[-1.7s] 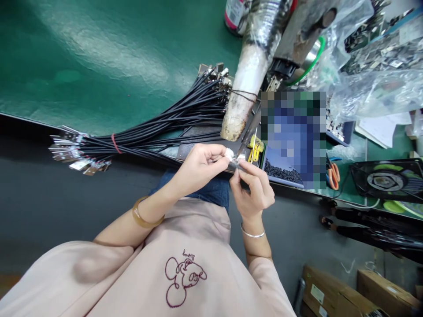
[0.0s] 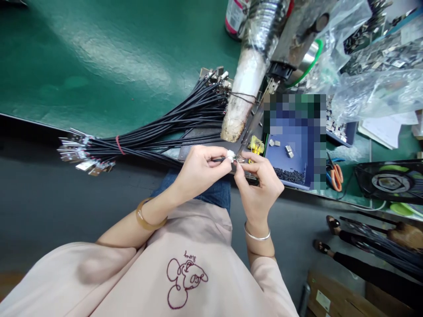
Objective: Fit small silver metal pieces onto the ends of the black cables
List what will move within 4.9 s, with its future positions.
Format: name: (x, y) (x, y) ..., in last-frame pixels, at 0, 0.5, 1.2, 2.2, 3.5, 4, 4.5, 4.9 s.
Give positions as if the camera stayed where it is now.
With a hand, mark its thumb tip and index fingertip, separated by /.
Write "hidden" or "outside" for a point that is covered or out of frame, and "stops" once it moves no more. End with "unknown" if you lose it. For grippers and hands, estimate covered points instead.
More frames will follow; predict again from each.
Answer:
silver metal connector: (240, 159) (239, 162) (239, 160) (238, 164) (236, 168) (234, 181) (236, 198) (238, 164)
left hand: (230, 162)/(231, 170) (229, 164)/(229, 172) (229, 163)/(232, 169) (231, 167)/(231, 171) (229, 170)/(226, 182) (228, 185)/(230, 190) (230, 195)/(227, 201) (229, 170)/(230, 172)
right hand: (239, 165)/(238, 169) (238, 169)/(238, 174) (239, 165)/(237, 170) (239, 171)/(237, 177) (243, 171)/(244, 173) (238, 181)/(238, 184) (268, 160)/(270, 161) (284, 161)/(285, 164)

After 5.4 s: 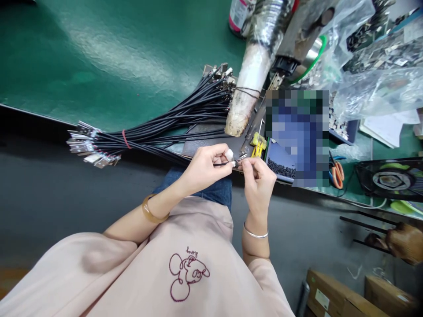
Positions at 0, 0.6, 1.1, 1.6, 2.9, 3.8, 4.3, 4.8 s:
silver metal connector: (241, 158) (241, 169) (243, 165) (244, 157) (242, 158) hidden hidden hidden
thin solder wire: hidden hidden hidden hidden hidden (299, 147) (292, 137) (286, 127)
left hand: (232, 166)/(227, 165) (234, 171)/(226, 175) (234, 164)/(230, 172) (234, 158)/(230, 164) (236, 156)/(230, 164) (225, 174)/(226, 176) (222, 146)/(221, 148) (232, 160)/(234, 162)
right hand: (245, 161)/(238, 167) (244, 162)/(242, 166) (275, 172)/(281, 164) (245, 162)/(246, 164) (245, 162)/(243, 167) (305, 161)/(310, 160) (285, 156)/(288, 159) (293, 157)/(296, 168)

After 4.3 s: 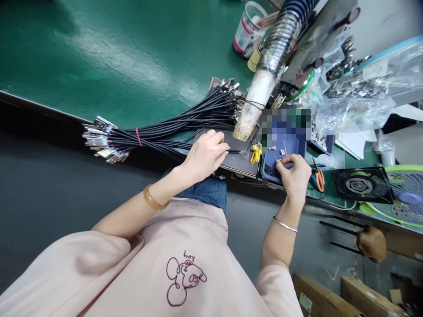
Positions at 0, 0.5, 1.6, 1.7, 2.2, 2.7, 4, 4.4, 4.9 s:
thin solder wire: (285, 145) (283, 136) hidden hidden hidden hidden hidden hidden hidden
left hand: (227, 149)/(225, 151) (238, 162)/(239, 163) (242, 168)/(237, 173) (242, 168)/(236, 174) (242, 166)/(238, 172) (239, 164)/(237, 168) (239, 161)/(237, 166) (239, 161)/(239, 166) (240, 159)/(241, 163)
right hand: (278, 161)/(281, 164) (288, 161)/(290, 170) (244, 169)/(242, 167) (244, 170)/(242, 167) (257, 173)/(255, 169) (255, 170)/(255, 170) (245, 168)/(246, 171) (247, 165)/(247, 168) (248, 165)/(247, 167)

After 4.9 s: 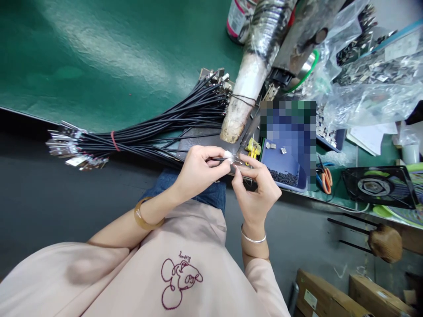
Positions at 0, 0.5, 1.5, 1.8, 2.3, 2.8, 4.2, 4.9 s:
silver metal connector: (237, 161) (237, 165) (235, 164) (236, 168) (233, 179) (237, 174) (236, 162) (235, 167)
thin solder wire: hidden hidden hidden hidden (280, 131) (277, 143) hidden hidden
left hand: (229, 164)/(230, 168) (230, 166)/(230, 168) (230, 167)/(228, 169) (224, 170)/(226, 174) (225, 177)/(221, 182) (226, 177)/(225, 183) (227, 171)/(222, 170) (227, 173)/(221, 175)
right hand: (239, 170)/(237, 173) (238, 172)/(239, 175) (239, 174)/(238, 175) (237, 174)/(238, 168) (273, 163)/(271, 167) (264, 163)/(265, 164) (240, 166)/(234, 170) (235, 166)/(234, 175)

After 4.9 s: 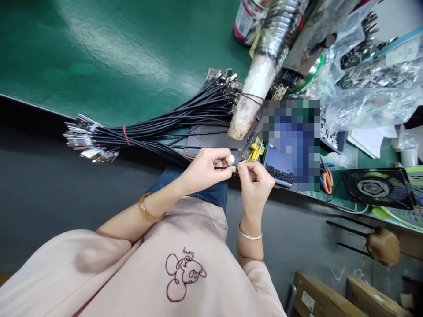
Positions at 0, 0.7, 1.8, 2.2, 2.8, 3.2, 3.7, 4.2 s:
silver metal connector: (241, 164) (244, 164) (243, 162) (239, 174) hidden hidden hidden hidden
silver metal connector: (287, 150) (287, 150) (287, 150) (287, 150) (265, 157) (249, 163) (240, 163) (250, 160)
thin solder wire: hidden hidden hidden (291, 146) (285, 135) hidden hidden hidden
left hand: (232, 170)/(227, 171) (235, 164)/(233, 170) (233, 165)/(232, 170) (229, 174)/(230, 180) (229, 160)/(231, 162) (236, 167)/(234, 171) (236, 171)/(228, 179) (238, 167)/(235, 173)
right hand: (241, 162)/(239, 172) (264, 172)/(266, 168) (248, 171)/(247, 173) (297, 158)/(301, 160) (282, 158)/(286, 162) (251, 168)/(251, 168) (240, 172)/(238, 170) (252, 170)/(250, 168)

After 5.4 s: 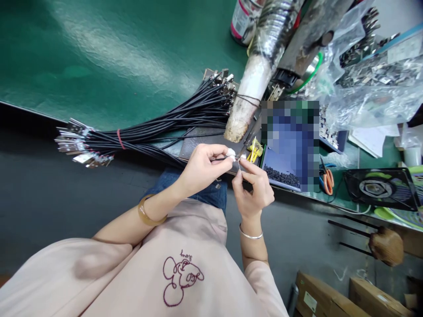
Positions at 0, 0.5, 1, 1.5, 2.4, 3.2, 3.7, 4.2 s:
silver metal connector: (243, 158) (242, 160) (241, 162) (241, 163) (240, 162) (241, 161) (242, 170) (239, 169)
left hand: (234, 160)/(228, 167) (232, 162)/(229, 169) (232, 164)/(232, 169) (230, 164)/(230, 169) (233, 164)/(228, 170) (231, 162)/(233, 167) (231, 170)/(236, 173) (231, 174)/(225, 177)
right hand: (238, 171)/(237, 176) (238, 173)/(237, 179) (241, 168)/(241, 173) (244, 169)/(243, 170) (240, 174)/(240, 177) (241, 168)/(239, 170) (248, 168)/(249, 171) (243, 174)/(243, 174)

